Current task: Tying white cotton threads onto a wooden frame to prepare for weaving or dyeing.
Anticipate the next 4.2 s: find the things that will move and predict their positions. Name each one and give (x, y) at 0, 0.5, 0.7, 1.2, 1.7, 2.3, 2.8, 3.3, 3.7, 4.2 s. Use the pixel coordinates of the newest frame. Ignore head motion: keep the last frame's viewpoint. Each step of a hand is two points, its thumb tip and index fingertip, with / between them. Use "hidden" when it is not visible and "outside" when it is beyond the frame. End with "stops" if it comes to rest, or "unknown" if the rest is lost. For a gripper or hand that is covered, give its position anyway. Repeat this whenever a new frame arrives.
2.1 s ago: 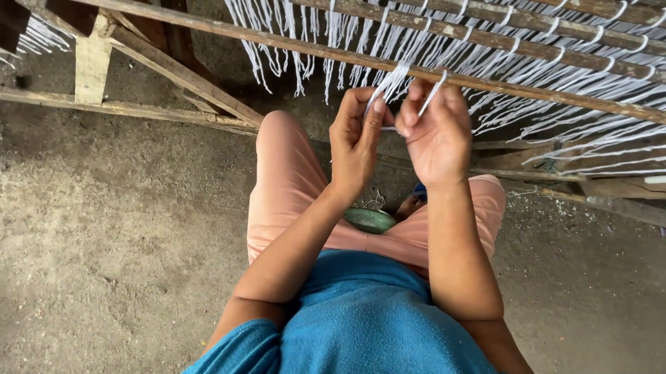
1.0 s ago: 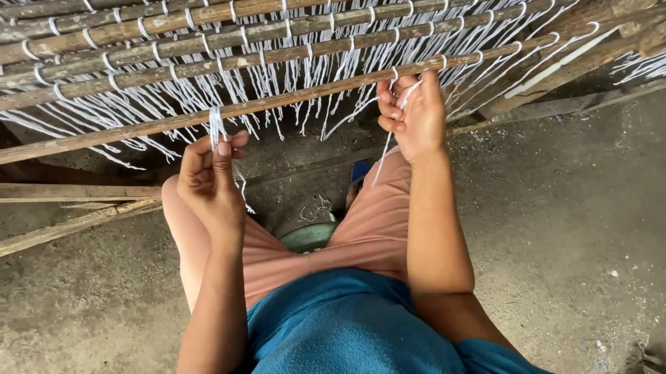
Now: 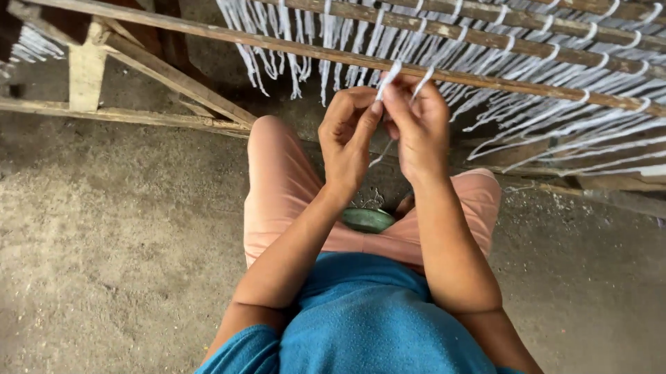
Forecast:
small bunch of white thread loops: (387, 81) (311, 71) (314, 70) (317, 64) (329, 60) (325, 69) (354, 90) stops
white cotton thread loop: (421, 85) (439, 116) (472, 120) (530, 108) stops
white cotton thread loop: hidden (413, 92) (457, 100) (476, 103) stops
white cotton thread loop: hidden hidden hidden hidden hidden (418, 91) (410, 94) (455, 106) stops
left hand: (375, 102)/(378, 102) (307, 75)/(311, 85) (313, 77)/(317, 83) (317, 78)/(322, 80) (309, 82)/(315, 82) (322, 78)/(325, 73) (348, 92)/(355, 97) (292, 159)/(277, 133) (301, 163)/(281, 137) (308, 161)/(288, 135)
right hand: (394, 88)/(394, 82) (453, 91)/(419, 91) (498, 93)/(451, 94) (392, 142)/(390, 146) (321, 80)/(313, 75) (417, 105)/(400, 100) (397, 115)/(384, 112) (641, 179)/outside (646, 157)/outside (559, 133)/(573, 93)

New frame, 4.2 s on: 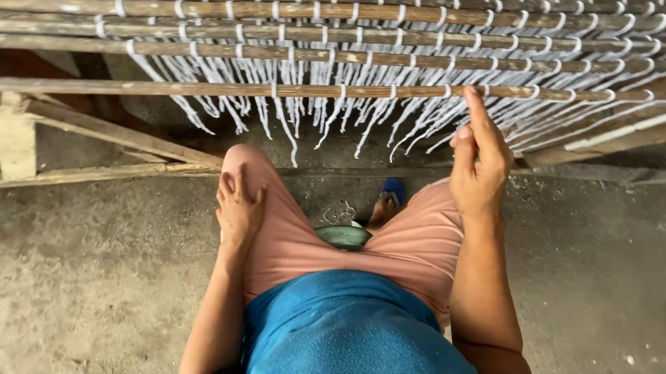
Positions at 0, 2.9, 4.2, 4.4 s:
right hand: (468, 127)/(469, 92) outside outside outside

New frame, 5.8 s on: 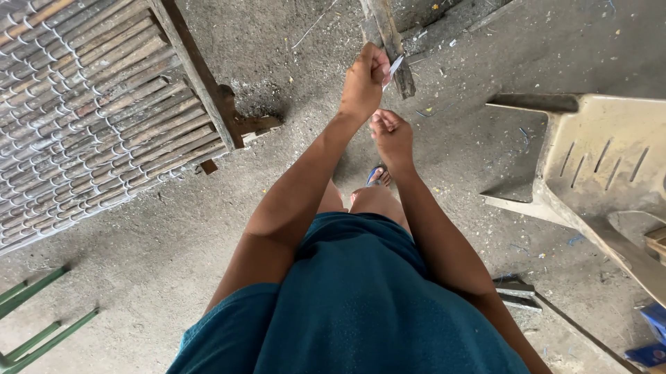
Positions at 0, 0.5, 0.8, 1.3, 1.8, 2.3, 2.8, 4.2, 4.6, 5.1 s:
long bundle of white threads: (392, 71) (388, 69) (389, 66) (386, 69) (390, 67) (388, 66) (388, 83) (377, 116) (370, 119) (362, 117)
left hand: (375, 71)/(386, 66) (380, 79)/(382, 82) (382, 78)/(383, 82) (379, 76)/(383, 79) (383, 74)/(386, 77) (382, 71)/(383, 67) (388, 100)/(385, 88) (385, 120)/(387, 112) (379, 68)/(383, 72) (400, 51)/(395, 64)
right hand: (376, 112)/(374, 108) (395, 66)/(390, 67) (389, 66)/(390, 66) (392, 72)/(391, 68) (392, 70)/(391, 68) (396, 93)/(388, 90) (400, 117)/(394, 108) (388, 87)/(380, 89) (385, 87)/(373, 94) (372, 96)/(368, 109)

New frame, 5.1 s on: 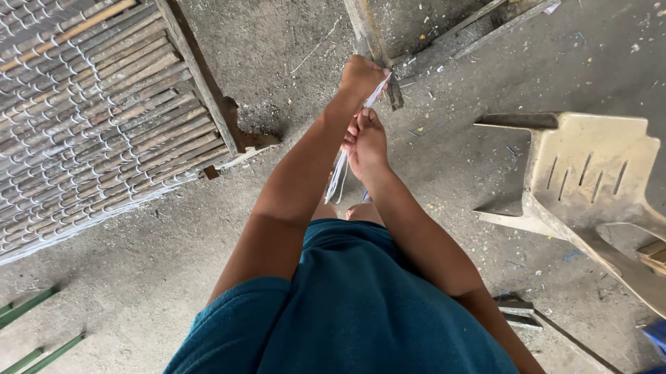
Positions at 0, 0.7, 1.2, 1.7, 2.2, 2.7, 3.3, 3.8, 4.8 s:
long bundle of white threads: (354, 130) (357, 124) (362, 122) (363, 120) (370, 126) (380, 113) (403, 122) (447, 99) outside
left hand: (387, 72)/(383, 82) (379, 75)/(380, 71) (372, 71)/(371, 73) (372, 72)/(374, 76) (372, 65)/(372, 61) (390, 62)/(387, 69) (401, 103)/(409, 105) (448, 91)/(445, 49) outside
right hand: (363, 109)/(359, 121) (358, 113)/(352, 124) (361, 113)/(356, 126) (361, 115)/(355, 126) (371, 109)/(361, 121) (380, 112)/(370, 127) (407, 125)/(398, 134) (456, 120)/(443, 136) outside/(454, 2)

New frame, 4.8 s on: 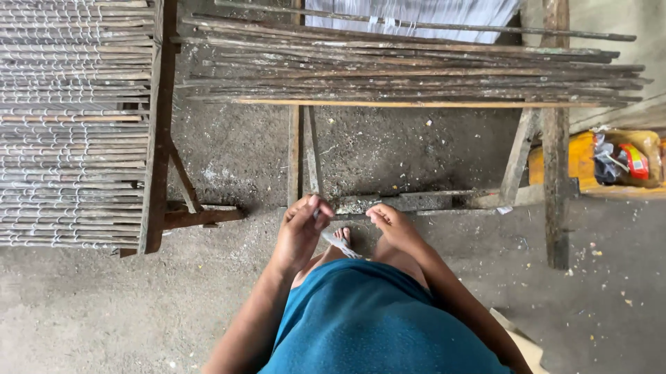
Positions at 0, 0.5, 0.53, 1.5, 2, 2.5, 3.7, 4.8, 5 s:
long bundle of white threads: (335, 241) (380, 218) (385, 215) (350, 213) (345, 126) (344, 111) (355, 93) (352, 95) (352, 101)
left hand: (314, 196)/(331, 213) (358, 183)/(374, 195) (364, 181)/(380, 193) (315, 186)/(332, 193) (290, 123)/(310, 120) (284, 110)/(302, 107) (297, 83)/(314, 80) (298, 79)/(312, 79) (296, 85)/(310, 84)
right hand: (370, 213)/(367, 212) (426, 147)/(418, 145) (433, 142)/(424, 141) (469, 52)/(464, 52) outside outside outside outside outside

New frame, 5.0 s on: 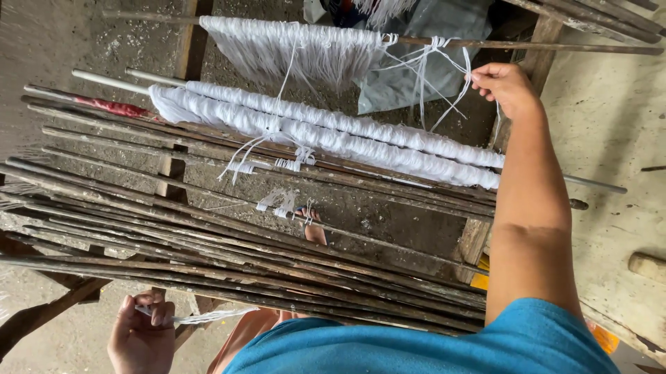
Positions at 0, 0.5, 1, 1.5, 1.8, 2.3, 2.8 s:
long bundle of white threads: (203, 317) (198, 322) (186, 328) outside outside outside outside
loose tuft of white threads: (442, 62) (419, 66) (419, 66) (419, 66) (419, 66) hidden hidden
left hand: (128, 301)/(146, 303) (137, 305)/(155, 307) (180, 326)/(201, 319) outside outside outside outside
right hand: (472, 78)/(468, 76) (459, 90)/(460, 82) (303, 196)/(295, 190) outside/(150, 370) outside (140, 373)/(146, 360) outside

